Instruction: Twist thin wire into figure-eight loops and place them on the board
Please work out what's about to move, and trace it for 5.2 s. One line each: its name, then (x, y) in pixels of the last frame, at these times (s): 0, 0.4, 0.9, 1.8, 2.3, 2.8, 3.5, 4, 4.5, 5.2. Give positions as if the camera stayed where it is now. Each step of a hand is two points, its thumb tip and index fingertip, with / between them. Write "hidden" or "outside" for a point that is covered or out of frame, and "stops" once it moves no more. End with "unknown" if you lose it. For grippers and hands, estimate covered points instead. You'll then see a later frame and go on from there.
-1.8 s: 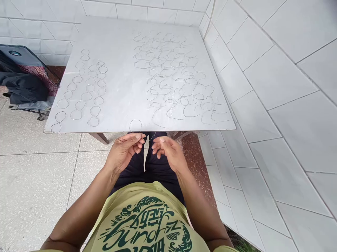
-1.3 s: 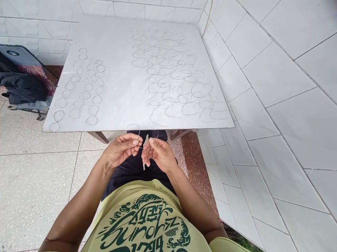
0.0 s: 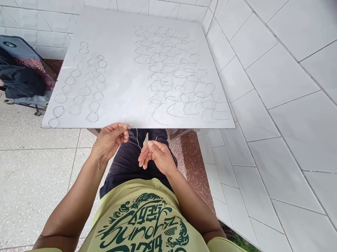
thin looped wire: (137, 138) (138, 136) (137, 136) (134, 134) (124, 73) (135, 67) hidden hidden hidden hidden
thin looped wire: (101, 61) (101, 61) (101, 61) (101, 61) (101, 61) (101, 61) (101, 61) (98, 62) (96, 49) (136, 84)
left hand: (129, 126)/(130, 128) (127, 126)/(129, 127) (136, 135)/(139, 134) (131, 125)/(131, 127) (124, 80)/(121, 83) (134, 73)/(131, 70) (85, 53)/(86, 54) (103, 68)/(96, 59) (98, 62)/(95, 57) (125, 92)/(126, 88)
right hand: (151, 141)/(143, 151) (152, 139)/(145, 149) (149, 137)/(140, 145) (152, 141)/(145, 147) (155, 152)/(154, 156) (157, 148)/(155, 152) (156, 148)/(155, 153) (156, 148)/(155, 153) (156, 148)/(155, 153) (156, 125)/(150, 129)

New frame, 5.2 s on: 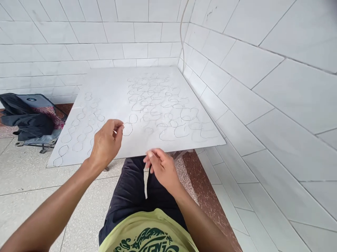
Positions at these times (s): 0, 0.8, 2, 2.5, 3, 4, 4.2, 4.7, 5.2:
thin looped wire: (130, 124) (139, 151) (134, 155) (134, 162) (131, 166) (129, 162) (129, 162) (131, 165) (134, 163)
small whitish strip: (146, 179) (147, 180) (145, 181) (142, 185) (141, 183) stops
left hand: (122, 129)/(123, 126) (135, 156)/(134, 155) (130, 159)/(130, 160) (131, 165)/(135, 161) (130, 167)/(131, 163) (118, 156)/(119, 161) (118, 157)/(122, 158) (126, 154)/(127, 160) (130, 157)/(132, 164)
right hand: (150, 154)/(146, 158) (148, 153)/(148, 163) (142, 157)/(139, 165) (137, 167)/(138, 171) (135, 171)/(138, 175) (139, 168)/(143, 172) (140, 168)/(145, 172) (137, 171)/(141, 176) (141, 161)/(142, 169)

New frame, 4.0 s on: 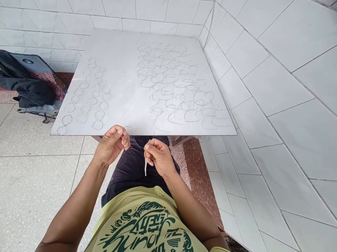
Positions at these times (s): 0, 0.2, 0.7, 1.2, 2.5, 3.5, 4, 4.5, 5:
thin looped wire: (135, 138) (135, 138) (136, 142) (140, 140) (136, 136) (133, 88) (142, 90) hidden hidden
left hand: (124, 130)/(125, 136) (124, 132)/(127, 133) (132, 129)/(133, 136) (136, 134)/(137, 141) (139, 142)/(141, 143) (135, 88)/(131, 91) (142, 93)/(138, 90) (99, 73)/(93, 72) (100, 85)/(106, 81)
right hand: (145, 146)/(148, 150) (146, 145)/(150, 150) (142, 148)/(145, 153) (147, 139)/(146, 148) (153, 138)/(147, 146) (155, 155)/(151, 163) (156, 159)/(152, 167) (153, 160)/(151, 168) (152, 162)/(150, 169)

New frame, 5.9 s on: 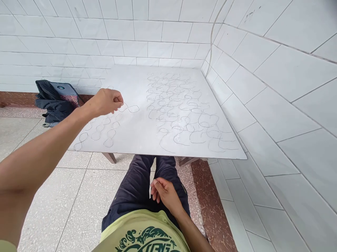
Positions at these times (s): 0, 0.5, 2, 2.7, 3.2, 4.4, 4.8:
thin looped wire: (128, 108) (156, 156) (157, 163) (151, 159) (146, 160) (146, 165) (148, 164)
small whitish strip: (151, 190) (156, 182) (157, 178) (156, 179) (155, 180) stops
left hand: (121, 107)/(121, 107) (148, 147)/(145, 151) (155, 169)/(154, 168) (147, 164)/(147, 162) (144, 165)/(144, 163) (137, 154)/(140, 157) (136, 154)/(139, 155)
right hand: (153, 180)/(151, 188) (160, 152)/(155, 150) (161, 154)/(160, 158) (159, 154)/(159, 160) (159, 158)/(158, 163) (156, 165)/(153, 171) (161, 163)/(158, 168)

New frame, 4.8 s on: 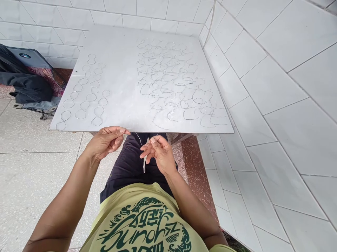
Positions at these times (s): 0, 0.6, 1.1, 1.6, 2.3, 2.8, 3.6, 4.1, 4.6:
thin looped wire: (140, 139) (136, 137) (137, 137) (137, 136) (140, 134) (140, 124) (142, 91) hidden hidden
left hand: (126, 131)/(129, 133) (129, 127)/(132, 127) (135, 126)/(135, 129) (134, 126)/(136, 127) (140, 139)/(138, 141) (138, 117)/(136, 119) (133, 97)/(132, 96) (101, 93)/(101, 91) unknown
right hand: (153, 138)/(150, 145) (146, 143)/(145, 147) (142, 146)/(144, 150) (146, 143)/(143, 149) (149, 140)/(144, 144) (148, 142)/(142, 147) (147, 149)/(143, 155) (154, 157)/(152, 163) (154, 159)/(152, 164)

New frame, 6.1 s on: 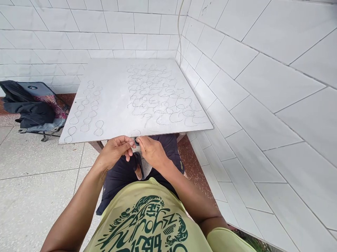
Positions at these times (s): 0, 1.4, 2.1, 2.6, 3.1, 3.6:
thin looped wire: (135, 137) (124, 133) (120, 126) (123, 126) (124, 128) (127, 131)
left hand: (136, 142)/(134, 146) (122, 138)/(123, 142) (119, 135)/(122, 134) (123, 136)/(123, 136) (125, 135)/(127, 134) (118, 126)/(124, 128)
right hand: (140, 141)/(138, 145) (133, 127)/(133, 132) (131, 132)/(127, 136) (135, 135)/(129, 139) (136, 135)/(131, 140) (141, 134)/(136, 139)

